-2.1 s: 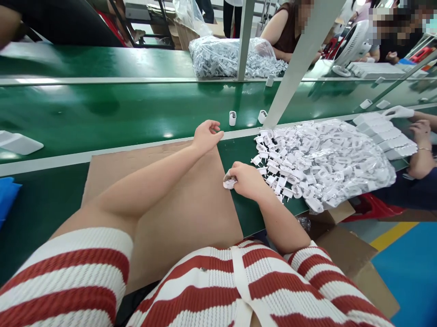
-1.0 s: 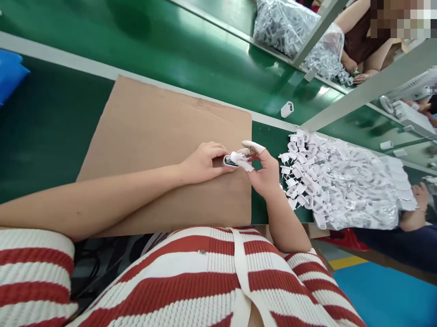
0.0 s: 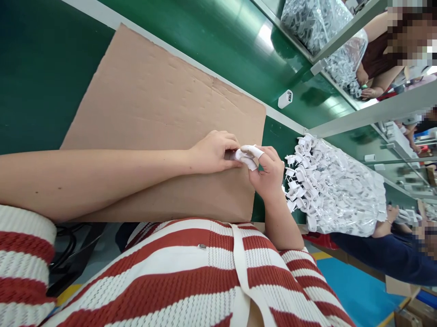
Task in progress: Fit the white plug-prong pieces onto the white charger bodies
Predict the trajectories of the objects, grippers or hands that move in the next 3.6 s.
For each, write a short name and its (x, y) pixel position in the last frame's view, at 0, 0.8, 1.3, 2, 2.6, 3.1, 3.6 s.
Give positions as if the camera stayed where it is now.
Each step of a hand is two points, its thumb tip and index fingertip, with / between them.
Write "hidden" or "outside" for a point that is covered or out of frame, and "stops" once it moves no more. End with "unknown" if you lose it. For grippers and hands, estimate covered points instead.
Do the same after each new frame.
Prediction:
white charger body: (234, 155) (252, 129) (221, 37) outside stops
white plug-prong piece: (240, 155) (255, 120) (222, 28) outside stops
white charger body: (285, 99) (285, 99) (285, 99) (272, 126) (256, 150) (244, 148) (251, 149)
white plug-prong piece: hidden hidden (281, 153) (274, 149) (270, 147) (247, 149) (246, 147)
left hand: (246, 165)/(240, 160) (244, 133)/(241, 122) (230, 52)/(216, 15) (259, 129)/(257, 124) (250, 160)/(245, 150) stops
right hand: (247, 156)/(241, 148) (272, 160)/(280, 144) (283, 163)/(277, 149) (279, 153)/(276, 141) (269, 151)/(280, 134) (253, 151)/(249, 140) (254, 154)/(246, 146)

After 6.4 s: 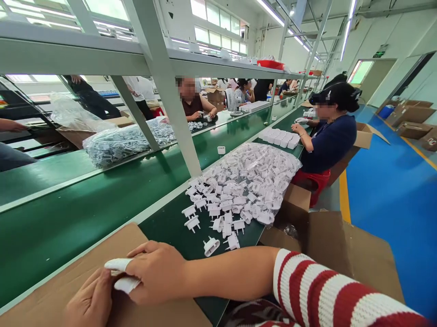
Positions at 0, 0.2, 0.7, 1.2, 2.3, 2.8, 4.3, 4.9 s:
white charger body: (163, 184) (163, 184) (163, 184) (163, 184) (163, 184) (163, 184) outside outside
white plug-prong piece: hidden hidden hidden hidden hidden (170, 237) outside outside
left hand: (102, 278)/(116, 278) (122, 277)/(129, 271) (130, 275)/(138, 265) (138, 275)/(149, 257) (136, 272)/(146, 251) (135, 224)/(130, 216) (138, 296)/(141, 289) (141, 295)/(143, 287)
right hand: (112, 293)/(109, 271) (113, 297)/(117, 280) (131, 280)/(129, 271) (120, 299)/(112, 295) (137, 277)/(122, 284) (188, 233)/(178, 227) (139, 285)/(121, 292) (143, 280)/(124, 277)

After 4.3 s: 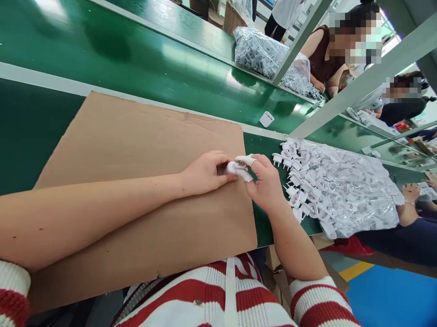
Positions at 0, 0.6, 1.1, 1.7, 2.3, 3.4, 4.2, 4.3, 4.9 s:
white charger body: (227, 168) (239, 172) (224, 95) hidden hidden hidden hidden hidden hidden
white plug-prong piece: (233, 167) (239, 166) (228, 87) hidden hidden hidden hidden hidden hidden
white charger body: (266, 119) (266, 119) (266, 119) (228, 110) (232, 163) (231, 166) (232, 166) (237, 163) (186, 85)
white plug-prong piece: hidden hidden (283, 159) (308, 163) (285, 160) (238, 157) (245, 169) (251, 167) (187, 74)
left hand: (240, 176)/(236, 173) (241, 177)/(235, 172) (217, 102)/(207, 92) (238, 116)/(239, 108) (246, 175)/(242, 165) (244, 173)/(236, 171) (244, 175)/(243, 167) (241, 170)/(239, 164) (189, 94)/(184, 84)
right hand: (244, 171)/(236, 163) (242, 169)/(235, 155) (270, 165)/(264, 155) (268, 153)/(267, 147) (258, 158)/(260, 150) (248, 164)/(238, 157) (245, 164)/(242, 151) (248, 161)/(253, 145) (235, 170)/(229, 162)

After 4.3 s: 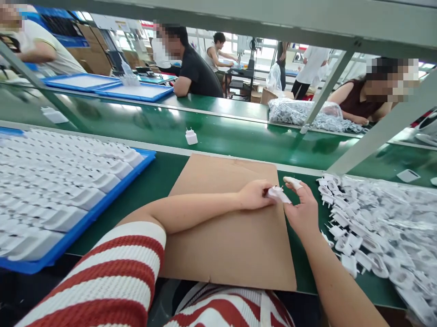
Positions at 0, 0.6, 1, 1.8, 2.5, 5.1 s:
white charger body: (272, 193) (238, 143) (225, 143) stops
white plug-prong piece: (277, 192) (238, 138) (226, 136) stops
clear plastic bag of plug-prong pieces: (396, 234) (396, 234) (396, 234) (425, 236) (431, 231) (435, 236)
left hand: (277, 201)/(275, 196) (238, 146)/(235, 141) (280, 173)/(277, 182) (278, 187)/(280, 187) (278, 188)/(280, 187) (279, 192)/(282, 188)
right hand: (281, 192)/(284, 179) (270, 199)/(266, 193) (280, 198)/(280, 185) (392, 283)/(424, 293) outside (299, 199)/(301, 193)

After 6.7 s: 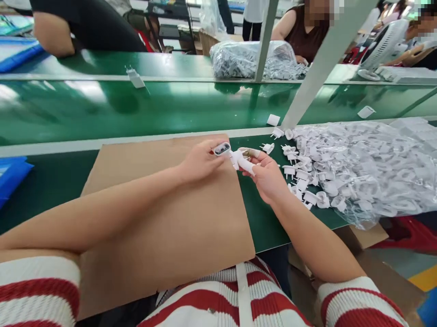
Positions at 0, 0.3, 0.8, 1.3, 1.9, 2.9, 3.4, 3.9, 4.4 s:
white charger body: (221, 149) (218, 176) (207, 178) (206, 178) (205, 178) (202, 178) (181, 122) (141, 110) (135, 114)
white plug-prong piece: (236, 159) (203, 169) (192, 176) (189, 176) (193, 175) (198, 175) (178, 114) (152, 109) (127, 105)
white charger body: (273, 119) (273, 119) (273, 119) (273, 119) (273, 119) (273, 119) (273, 119) (273, 119) (191, 117)
white plug-prong piece: hidden hidden hidden hidden hidden hidden hidden (257, 165) (237, 158)
left hand: (226, 156)/(230, 145) (227, 186)/(228, 169) (225, 183)/(222, 180) (224, 183)/(220, 180) (225, 183)/(220, 180) (225, 184)/(220, 180) (193, 130)/(189, 126) (174, 128)/(177, 102) (188, 129)/(191, 119)
right hand: (238, 162)/(238, 151) (231, 168)/(228, 159) (228, 173)/(216, 168) (229, 173)/(217, 168) (230, 172)/(218, 167) (233, 176)/(218, 172) (266, 169)/(262, 159) (268, 169)/(258, 162) (247, 154)/(254, 149)

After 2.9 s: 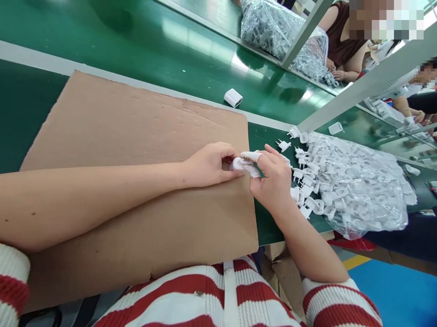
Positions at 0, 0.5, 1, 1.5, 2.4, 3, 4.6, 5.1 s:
white charger body: (234, 164) (214, 85) (156, 44) (146, 46) stops
white plug-prong piece: (239, 163) (216, 75) (178, 51) (138, 27) (138, 27) (138, 27) hidden hidden
white charger body: (233, 97) (233, 97) (233, 97) (219, 72) (234, 162) (228, 162) hidden (188, 64)
white plug-prong piece: hidden hidden (279, 163) (297, 158) (241, 159) (231, 161) hidden (187, 47)
white charger body: (335, 128) (335, 128) (335, 128) (335, 128) (335, 128) (335, 128) (335, 128) (276, 113)
white plug-prong piece: hidden hidden hidden hidden hidden hidden (271, 154) (265, 147)
left hand: (243, 173)/(235, 168) (214, 100)/(209, 92) (186, 87)/(198, 54) (210, 97)/(213, 84) (241, 170)/(239, 167) (241, 170)/(238, 169) unknown
right hand: (253, 167)/(240, 159) (277, 167)/(275, 155) (277, 167)/(269, 157) (277, 150)/(279, 145) (251, 163)/(243, 150) (248, 161)/(238, 152) (270, 162)/(270, 150) (267, 153)/(263, 141)

